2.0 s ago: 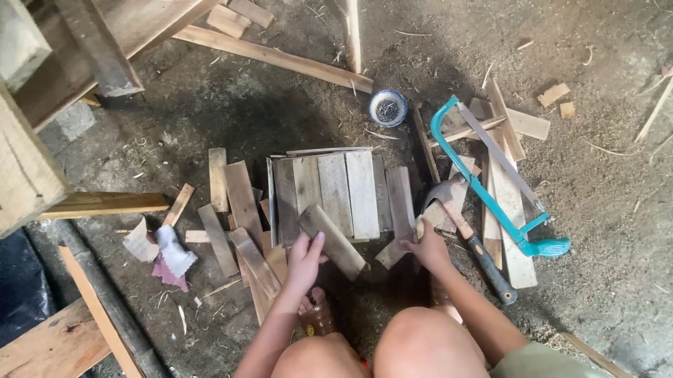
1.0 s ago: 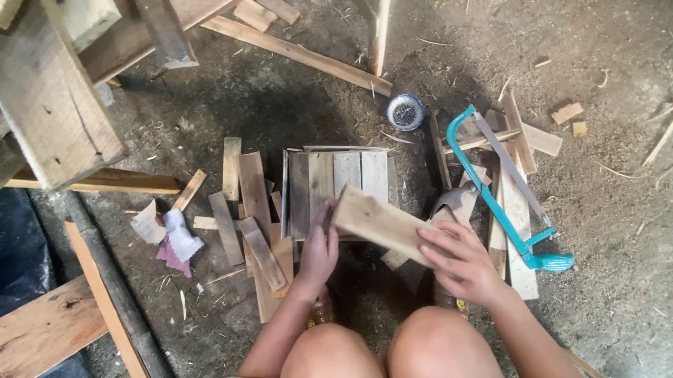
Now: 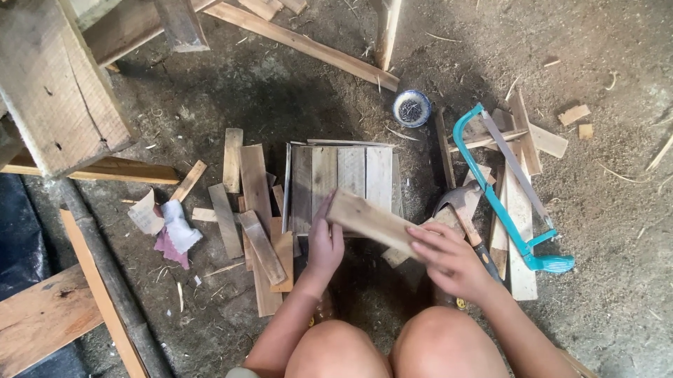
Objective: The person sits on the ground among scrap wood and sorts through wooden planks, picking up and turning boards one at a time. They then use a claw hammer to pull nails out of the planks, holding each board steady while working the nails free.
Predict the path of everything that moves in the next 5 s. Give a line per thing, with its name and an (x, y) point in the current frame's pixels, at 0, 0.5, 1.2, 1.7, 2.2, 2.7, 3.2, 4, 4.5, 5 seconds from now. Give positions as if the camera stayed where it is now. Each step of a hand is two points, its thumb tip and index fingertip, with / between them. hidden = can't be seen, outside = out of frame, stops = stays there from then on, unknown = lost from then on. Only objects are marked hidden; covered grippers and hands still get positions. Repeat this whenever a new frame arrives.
wide pale wooden plank: (379, 226) (408, 226) (399, 239) (397, 238) (393, 231) (387, 212) (391, 214) (395, 221) (438, 198) (425, 201)
short grey-brown wooden plank: hidden hidden hidden hidden hidden hidden hidden hidden (338, 227) (310, 260)
left hand: (338, 215)/(332, 192) (343, 219)/(339, 199) (338, 222)/(336, 196) (347, 227)/(324, 193) (334, 229)/(327, 209) (324, 226)/(317, 208) (326, 229)/(316, 210) (344, 246)/(332, 212) (348, 246)/(337, 211) (329, 275)/(309, 240)
right hand: (425, 259)/(408, 246) (448, 246)/(440, 217) (444, 246)/(427, 216) (439, 243)/(424, 214) (439, 238)/(421, 212) (438, 214)/(446, 184) (438, 217)/(450, 191) (443, 219)/(455, 193) (487, 203)/(491, 185) (466, 217)/(474, 199)

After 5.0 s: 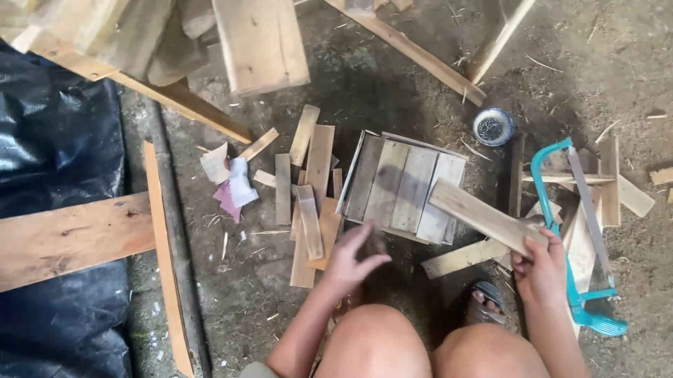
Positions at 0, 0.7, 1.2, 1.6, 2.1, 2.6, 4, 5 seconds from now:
wide pale wooden plank: (488, 218) (469, 225) (471, 225) (467, 226) (466, 227) (466, 226) (514, 215) (491, 247)
short grey-brown wooden plank: (370, 242) (269, 218) (306, 247) hidden hidden hidden (297, 237) (297, 237)
short orange-brown wooden plank: (327, 231) (327, 231) (327, 231) (327, 231) (328, 224) (313, 218) (389, 243) (402, 239)
narrow wooden slat: (310, 222) (310, 222) (310, 222) (307, 211) (305, 212) (296, 207) (304, 217) (304, 217)
left hand: (386, 261)/(373, 222) (279, 201)/(267, 190) (312, 215)/(295, 214) (318, 218)/(301, 215) (342, 224)/(315, 199) (327, 223)/(299, 210) (399, 264)/(391, 218) (401, 258)/(409, 213)
right hand: (530, 244)/(543, 228) (506, 244)/(519, 233) (506, 244)/(516, 234) (501, 244)/(511, 234) (500, 244)/(511, 236) (500, 245)/(510, 236) (552, 229)/(556, 212) (552, 241)/(560, 220)

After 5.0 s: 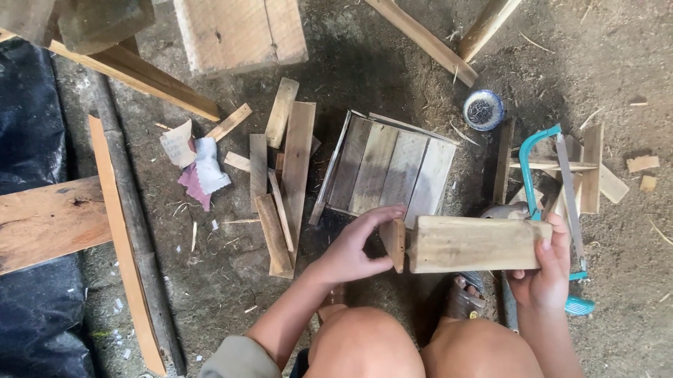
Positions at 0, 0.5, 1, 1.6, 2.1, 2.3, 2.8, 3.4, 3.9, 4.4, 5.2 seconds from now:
wide pale wooden plank: (481, 245) (482, 240) (482, 242) (472, 230) (464, 223) (466, 223) (462, 223) (464, 226) (465, 226) (464, 227) (467, 208)
short orange-brown wooden plank: (393, 243) (394, 240) (393, 239) (386, 223) (387, 212) (393, 211) (391, 208) (392, 212) (393, 212) (391, 211) (360, 201)
left hand: (389, 261)/(400, 213) (395, 259)/(403, 212) (396, 256)/(403, 210) (403, 252)/(402, 198) (414, 246)/(405, 182) (413, 244)/(407, 181) (411, 244)/(410, 189) (409, 246)/(412, 193) (409, 245)/(413, 195) (405, 246)/(409, 196) (346, 202)/(335, 163)
right hand: (543, 241)/(552, 218) (546, 237)/(559, 213) (549, 238)/(560, 213) (533, 234)/(551, 209) (530, 224)/(544, 207) (530, 225)/(544, 209) (523, 225)/(535, 208) (526, 225)/(540, 208) (529, 224)/(541, 208) (525, 225)/(538, 209) (525, 225)/(535, 211)

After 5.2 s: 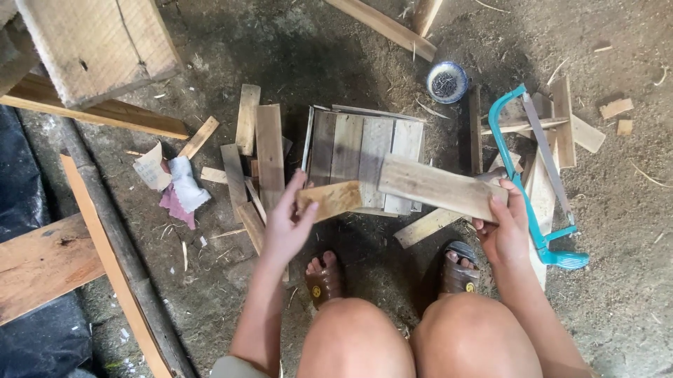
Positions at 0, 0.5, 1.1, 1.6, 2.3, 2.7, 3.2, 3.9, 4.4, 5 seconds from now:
wide pale wooden plank: (442, 188) (430, 206) (436, 209) (437, 205) (433, 203) (435, 201) (438, 201) (444, 201) stops
short orange-brown wooden plank: (329, 200) (351, 205) (356, 204) (357, 203) (357, 202) (357, 201) (358, 199) (362, 201) stops
left hand: (316, 202)/(299, 166) (373, 240)/(354, 181) (387, 255)/(363, 169) (385, 255)/(353, 163) (385, 254)/(363, 163) (377, 235)/(362, 179) (376, 232)/(365, 182) (378, 230)/(367, 180) (381, 232)/(371, 180) (383, 250)/(363, 176)

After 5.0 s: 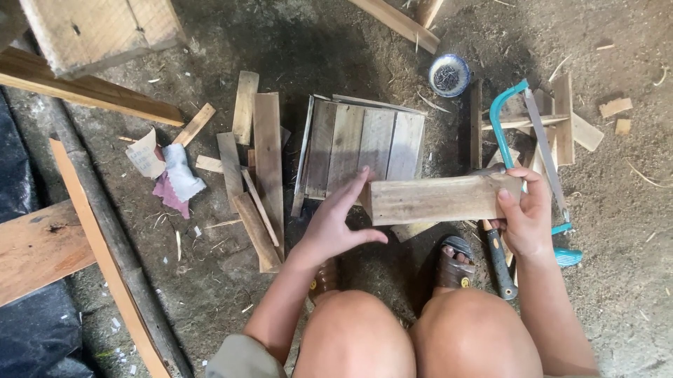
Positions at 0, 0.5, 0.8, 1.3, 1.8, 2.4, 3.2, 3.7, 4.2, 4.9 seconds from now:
wide pale wooden plank: (446, 200) (448, 201) (447, 203) (451, 203) (446, 198) (442, 199) (421, 189) (456, 160) (435, 173) (410, 186)
short grey-brown wooden plank: (258, 231) (258, 231) (258, 231) (258, 231) (258, 231) (258, 231) (258, 231) (258, 231) (258, 231) (229, 245)
short orange-brown wooden plank: (365, 200) (370, 202) (368, 203) (367, 206) (367, 205) (367, 208) (345, 198) (318, 190) (248, 169) (273, 154)
left hand: (385, 245)/(367, 169) (389, 237)/(380, 175) (387, 238)/(379, 175) (393, 231)/(390, 175) (390, 231)/(388, 176) (390, 230)/(385, 178) (377, 225)/(370, 166) (294, 194)/(277, 162) (202, 193)/(195, 187) (245, 216)/(239, 222)
right hand: (502, 195)/(514, 173) (506, 197)/(516, 171) (504, 198)/(516, 172) (510, 199)/(523, 176) (500, 192)/(510, 170) (499, 189)/(510, 165) (491, 180)/(483, 172) (500, 191)/(496, 192) (476, 197)/(478, 201) (455, 202)/(452, 202)

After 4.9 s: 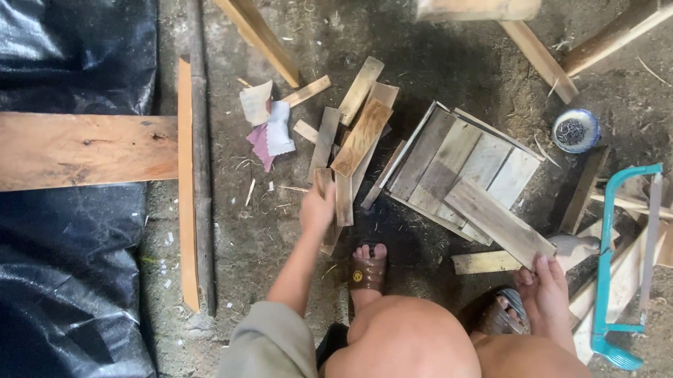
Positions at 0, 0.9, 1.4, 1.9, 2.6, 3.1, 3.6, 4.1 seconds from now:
wide pale wooden plank: (500, 223) (501, 227) (509, 231) (555, 237) (556, 246) (549, 241) (537, 238) (532, 231)
short grey-brown wooden plank: (325, 205) (330, 199) (393, 202) (465, 203) (485, 212) (479, 209) (485, 215) hidden
left hand: (332, 185)/(320, 188) (330, 203)/(324, 202) (389, 211)/(384, 199) (468, 216)/(454, 189) (473, 227)/(473, 203) (471, 226)/(476, 188) (474, 248)/(496, 186) (467, 242)/(482, 185)
right hand: (544, 258)/(540, 256) (546, 260)/(541, 261) (558, 265)/(549, 255) (620, 273)/(609, 265) (638, 275)/(629, 256) (623, 267)/(614, 251) (621, 263)/(613, 248) (622, 256)/(619, 241)

